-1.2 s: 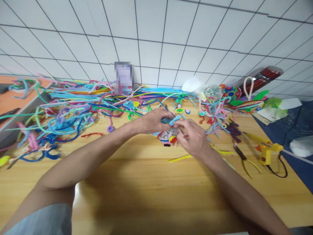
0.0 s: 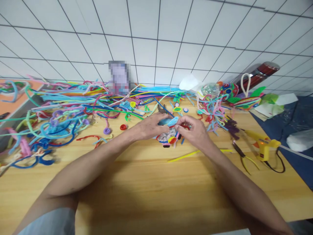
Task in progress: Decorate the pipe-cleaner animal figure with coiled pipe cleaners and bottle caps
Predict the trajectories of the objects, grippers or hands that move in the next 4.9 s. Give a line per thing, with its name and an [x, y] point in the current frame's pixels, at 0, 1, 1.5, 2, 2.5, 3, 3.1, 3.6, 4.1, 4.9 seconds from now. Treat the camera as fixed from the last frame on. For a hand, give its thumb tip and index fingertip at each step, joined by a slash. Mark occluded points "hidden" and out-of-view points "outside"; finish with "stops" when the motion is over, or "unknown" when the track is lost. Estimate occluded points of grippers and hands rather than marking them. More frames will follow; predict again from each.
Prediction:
yellow hot glue gun: [264, 144] [264, 144] [264, 144] [265, 145] [247, 140] [195, 137] [195, 138] [190, 140] [189, 142] [188, 143]
left hand: [168, 128]/[172, 123] [167, 128]/[173, 119] [168, 126]/[171, 117] [169, 127]/[171, 118] [169, 125]/[172, 117] [169, 124]/[174, 116] stops
right hand: [177, 126]/[177, 128] [176, 123]/[176, 123] [222, 146]/[223, 142] [254, 149]/[266, 155] [233, 145]/[233, 143] [196, 141]/[192, 137] [196, 142]/[191, 136] [194, 142]/[189, 134] [193, 144]/[187, 134] [194, 145]/[188, 137]

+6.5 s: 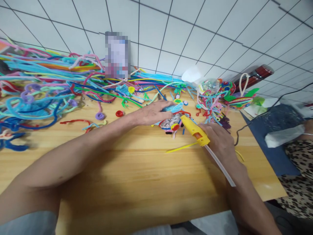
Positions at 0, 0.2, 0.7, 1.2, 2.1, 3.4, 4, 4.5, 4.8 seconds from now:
yellow hot glue gun: [195, 131] [199, 131] [272, 137] [266, 136] [254, 135] stops
right hand: [199, 134]/[193, 127] [201, 135]/[197, 129] [255, 137]/[257, 138] unknown

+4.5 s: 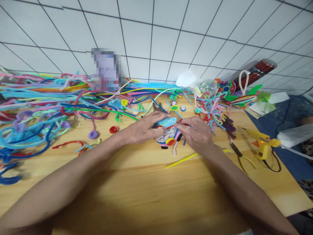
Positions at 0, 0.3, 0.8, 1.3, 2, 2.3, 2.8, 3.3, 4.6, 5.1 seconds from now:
left hand: [165, 129]/[172, 120] [164, 130]/[173, 121] [163, 130]/[174, 118] [164, 129]/[174, 118] [163, 128]/[172, 118] [164, 127]/[172, 119] [168, 123]/[170, 121] [162, 132]/[167, 123] [166, 133]/[167, 123] [169, 134]/[171, 124]
right hand: [181, 127]/[173, 126] [181, 126]/[175, 126] [182, 125]/[175, 125] [183, 127]/[173, 124] [182, 128]/[172, 124] [178, 130]/[173, 123] [176, 134]/[169, 128] [174, 138]/[163, 135] [178, 133]/[170, 135] [179, 132]/[173, 135]

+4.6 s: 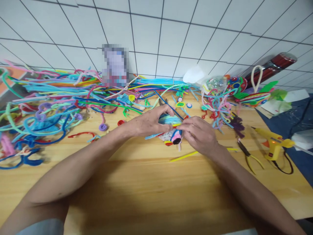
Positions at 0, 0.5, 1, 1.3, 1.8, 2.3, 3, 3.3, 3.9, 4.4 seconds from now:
multicolored pipe-cleaner animal figure: [171, 127] [172, 127] [172, 127] [172, 128] [172, 129] [174, 132] [174, 133] [174, 133] [174, 130] [179, 125]
red pipe cleaner: hidden hidden [186, 121] [185, 123] [186, 123] [189, 127] [193, 133] [192, 133] [202, 131] [213, 128]
left hand: [172, 128]/[173, 118] [175, 128]/[178, 119] [175, 129]/[177, 119] [176, 128]/[177, 118] [175, 132]/[175, 119] [178, 136]/[181, 123] [176, 138]/[181, 124] [175, 138]/[181, 126] [177, 137]/[181, 124] [178, 135]/[187, 114]
right hand: [184, 129]/[176, 130] [185, 127]/[179, 129] [191, 122]/[194, 126] [197, 120]/[199, 129] [191, 146]/[193, 143] [186, 134]/[185, 131] [187, 135]/[187, 138] [187, 135]/[187, 137] [187, 130]/[186, 133] [215, 159]/[220, 169]

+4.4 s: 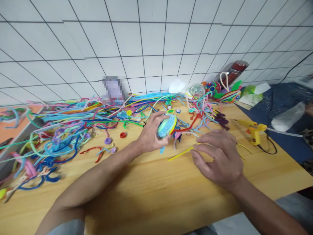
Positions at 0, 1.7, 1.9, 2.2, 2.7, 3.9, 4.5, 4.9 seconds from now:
yellow-handled pliers: [240, 148] [252, 144] [241, 142] [198, 139] [185, 136] [176, 133] stops
red pipe cleaner: [192, 125] [181, 119] [184, 121] [182, 122] [181, 122] [185, 126] stops
left hand: [169, 135]/[171, 118] [167, 132]/[164, 115] [167, 133]/[165, 115] [166, 135]/[162, 118] [167, 136]/[162, 118] [168, 138]/[164, 120] stops
right hand: [193, 146]/[195, 150] [257, 146]/[245, 147] [245, 145]/[232, 145] [199, 145]/[196, 135] [183, 141]/[181, 130] [177, 140]/[177, 130] [177, 140]/[177, 131] [177, 140]/[177, 132]

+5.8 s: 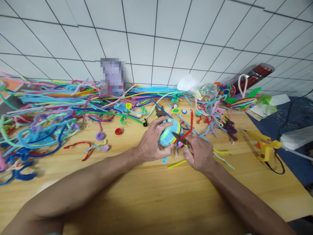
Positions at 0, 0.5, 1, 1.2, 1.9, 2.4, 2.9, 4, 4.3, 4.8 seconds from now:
yellow-handled pliers: [183, 141] [184, 142] [183, 139] [181, 139] [236, 150] [232, 154] stops
red pipe cleaner: [191, 128] [184, 125] [176, 127] [181, 128] [186, 128] [187, 132] [192, 138] [190, 125] [211, 123] [211, 135]
right hand: [184, 146]/[181, 139] [185, 147]/[183, 142] [183, 145]/[183, 133] [184, 145]/[183, 131] [235, 155]/[234, 150] [186, 141]/[186, 136] [181, 138]/[181, 140] [183, 127]/[190, 134] [205, 130]/[210, 132] [236, 142]/[234, 142]

